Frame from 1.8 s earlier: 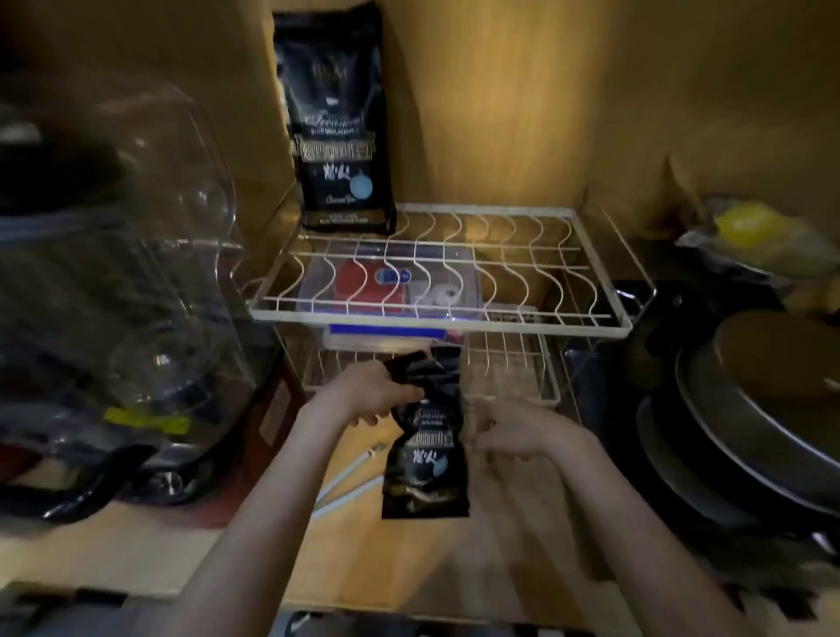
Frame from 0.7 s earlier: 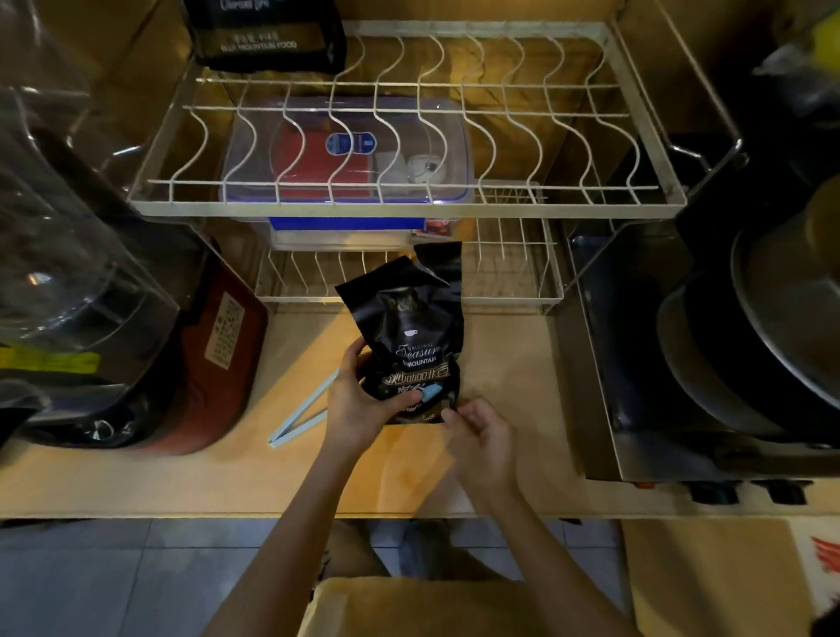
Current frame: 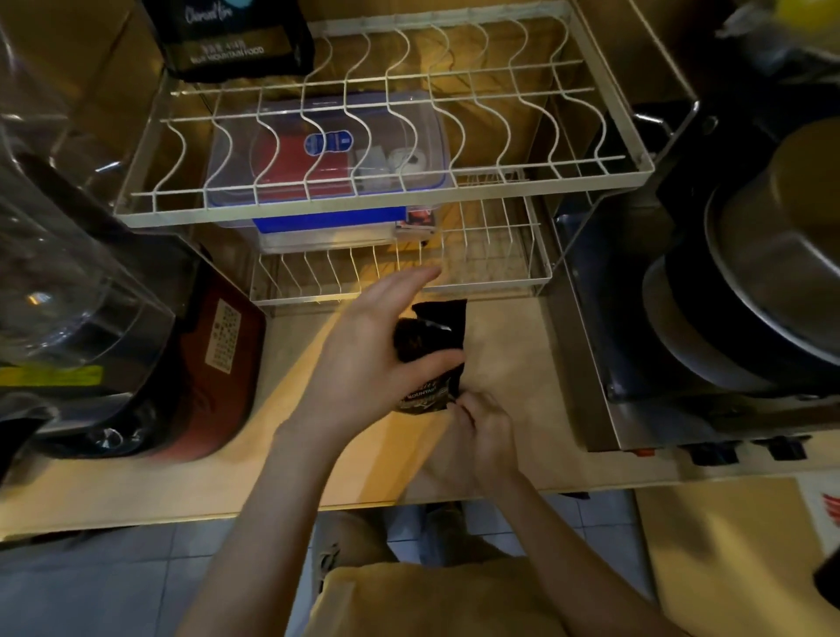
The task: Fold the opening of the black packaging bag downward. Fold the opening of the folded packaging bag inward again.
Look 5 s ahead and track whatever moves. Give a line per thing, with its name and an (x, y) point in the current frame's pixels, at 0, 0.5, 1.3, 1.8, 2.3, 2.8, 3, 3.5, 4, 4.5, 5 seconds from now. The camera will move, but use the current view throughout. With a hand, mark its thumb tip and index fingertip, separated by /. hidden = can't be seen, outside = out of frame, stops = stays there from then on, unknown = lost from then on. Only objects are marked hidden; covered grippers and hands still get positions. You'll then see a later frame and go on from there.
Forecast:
black coffee bag: (433, 347) (422, 366) (422, 392) (426, 371) (431, 376) (437, 365) (427, 362) (407, 348) (411, 328) (410, 308) (416, 319)
left hand: (466, 355)/(444, 258) (421, 317)/(424, 303) (436, 355)/(441, 343) (415, 323)/(422, 312) (434, 330)/(439, 320) (445, 307)/(448, 295) (440, 300)/(445, 292) (342, 394)/(342, 379) (382, 403)/(372, 406) (381, 401)/(361, 410) (377, 411)/(362, 417)
right hand: (457, 404)/(454, 414) (457, 412)/(457, 417) (457, 384)/(450, 375) (467, 380)/(455, 375) (465, 378)/(461, 363) (459, 363)/(448, 360) (455, 365)/(438, 347) (431, 344)/(430, 313) (424, 297)/(427, 282) (422, 400)/(392, 358) (395, 388)/(393, 381)

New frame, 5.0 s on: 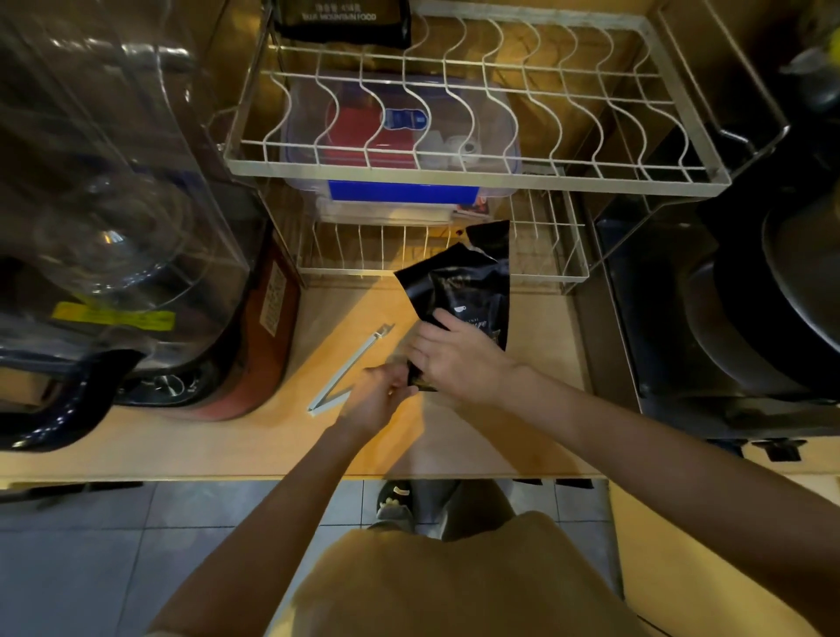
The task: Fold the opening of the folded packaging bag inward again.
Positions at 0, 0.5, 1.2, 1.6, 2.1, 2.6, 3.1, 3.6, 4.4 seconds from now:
black coffee bag: (463, 302) (472, 304) (468, 338) (474, 350) (484, 345) (482, 351) (489, 353) (489, 353) (483, 341)
left hand: (414, 388)/(402, 392) (417, 393)/(406, 401) (415, 395)/(406, 399) (433, 387)/(411, 382) (439, 379)/(422, 385) (452, 389)/(442, 393) (431, 352)/(437, 340) (433, 354)/(426, 354) (453, 348)/(446, 326)
right hand: (437, 366)/(435, 359) (415, 346)/(423, 337) (426, 309)/(429, 311) (420, 315)/(430, 322) (412, 313)/(411, 317) (420, 302)/(421, 304) (462, 302)/(451, 296) (472, 299)/(461, 294) (468, 306)/(462, 289)

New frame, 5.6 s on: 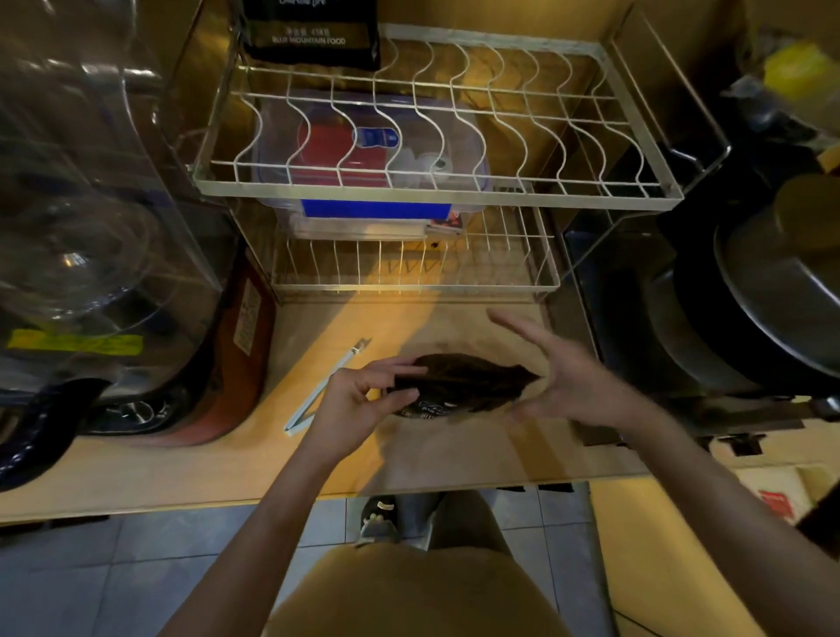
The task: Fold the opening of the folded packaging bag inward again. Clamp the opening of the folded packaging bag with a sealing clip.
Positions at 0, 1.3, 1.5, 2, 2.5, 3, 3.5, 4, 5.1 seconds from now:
black coffee bag: (457, 384) (444, 375) (436, 366) (435, 365) (432, 359) (433, 370) stops
light blue sealing clip: (319, 391) (319, 391) (319, 391) (319, 391) (319, 391) (319, 391) (323, 389) (325, 388) (439, 349)
left hand: (412, 396)/(418, 389) (413, 376)/(428, 384) (395, 346)/(415, 354) (403, 329)/(407, 312) (409, 349)/(408, 313) (404, 342)/(407, 324) (378, 377)/(361, 338) (296, 433)/(297, 416) (399, 339)/(404, 304)
right hand: (502, 421)/(486, 313) (475, 400)/(467, 385) (479, 370)/(462, 367) (482, 343)/(485, 325) (475, 351)/(470, 318) (475, 338)/(471, 327) (475, 334)/(475, 339) (474, 333)/(475, 342) (471, 334)/(471, 325)

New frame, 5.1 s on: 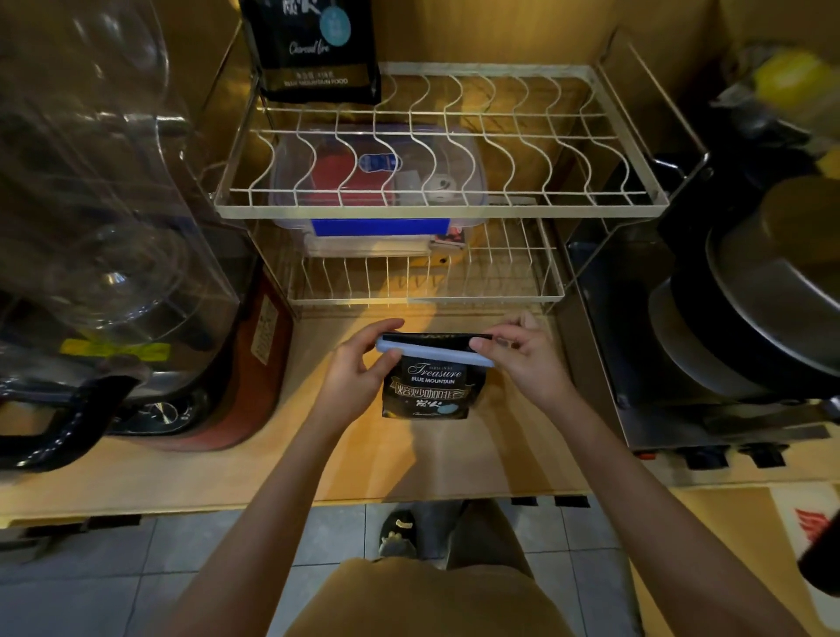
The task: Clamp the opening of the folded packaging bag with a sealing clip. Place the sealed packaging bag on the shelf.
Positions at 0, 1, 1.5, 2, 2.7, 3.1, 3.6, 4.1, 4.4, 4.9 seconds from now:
black coffee bag: (432, 377) (450, 381) (448, 382) (444, 381) (427, 380) (432, 350) (492, 97) outside outside outside
light blue sealing clip: (434, 353) (470, 346) (465, 347) (457, 347) (434, 348) (440, 307) outside outside outside outside
left hand: (400, 347)/(405, 313) (455, 356)/(457, 318) (464, 350)/(468, 335) (464, 347)/(467, 330) (408, 432)/(388, 371) (410, 402)/(387, 346) (435, 199)/(413, 116) outside (424, 33)/outside (412, 51)/outside
right hand: (471, 342)/(471, 333) (482, 348)/(471, 331) (490, 349)/(486, 332) (479, 360)/(483, 331) (450, 428)/(458, 373) (457, 407)/(465, 346) (530, 206)/(534, 117) outside (467, 50)/(480, 20) (469, 41)/(471, 20)

